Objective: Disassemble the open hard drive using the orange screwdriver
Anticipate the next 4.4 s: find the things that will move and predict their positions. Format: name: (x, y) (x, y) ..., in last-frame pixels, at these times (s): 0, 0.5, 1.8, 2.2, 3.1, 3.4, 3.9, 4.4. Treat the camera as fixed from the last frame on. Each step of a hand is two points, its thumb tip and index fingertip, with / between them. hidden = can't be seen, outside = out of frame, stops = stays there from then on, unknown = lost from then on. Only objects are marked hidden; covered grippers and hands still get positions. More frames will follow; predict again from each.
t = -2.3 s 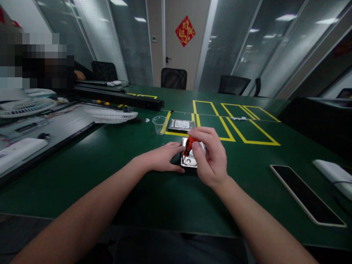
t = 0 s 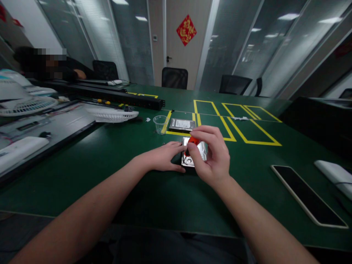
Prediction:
right hand: (190, 144)/(187, 136) (192, 145)/(183, 133) (189, 144)/(185, 134) (200, 144)/(188, 134) (198, 144)/(188, 135) (190, 144)/(187, 135) (198, 144)/(189, 135) (191, 144)/(187, 135)

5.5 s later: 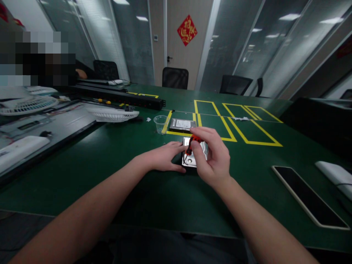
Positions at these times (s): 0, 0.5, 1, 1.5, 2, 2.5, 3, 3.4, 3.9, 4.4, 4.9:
right hand: (194, 144)/(186, 131) (200, 144)/(186, 130) (188, 145)/(188, 135) (195, 144)/(190, 136) (198, 143)/(187, 132) (193, 143)/(185, 131) (192, 143)/(187, 133) (197, 142)/(184, 132) (187, 145)/(187, 135) (195, 142)/(187, 134) (196, 143)/(186, 133)

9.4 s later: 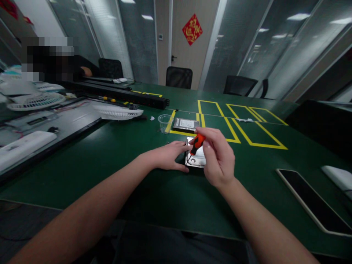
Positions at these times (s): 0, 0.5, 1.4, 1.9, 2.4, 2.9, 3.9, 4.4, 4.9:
right hand: (204, 142)/(193, 131) (195, 143)/(197, 135) (198, 143)/(195, 132) (196, 144)/(193, 130) (199, 142)/(195, 132) (195, 145)/(192, 130) stops

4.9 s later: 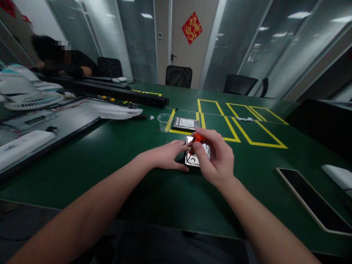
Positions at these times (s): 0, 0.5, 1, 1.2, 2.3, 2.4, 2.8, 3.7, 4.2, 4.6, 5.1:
right hand: (194, 145)/(192, 131) (202, 142)/(193, 132) (194, 145)/(192, 132) (200, 143)/(191, 131) (196, 143)/(197, 133) (195, 144)/(196, 133) (193, 144)/(195, 132) (198, 143)/(193, 129) (191, 145)/(191, 131) (198, 143)/(191, 129) (195, 143)/(193, 130)

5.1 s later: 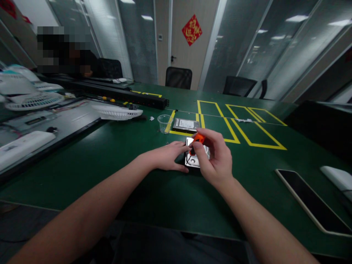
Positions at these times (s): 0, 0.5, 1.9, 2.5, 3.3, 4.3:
right hand: (195, 144)/(193, 131) (192, 145)/(191, 131) (197, 144)/(192, 133) (203, 142)/(193, 133) (197, 143)/(195, 135) (195, 143)/(196, 135)

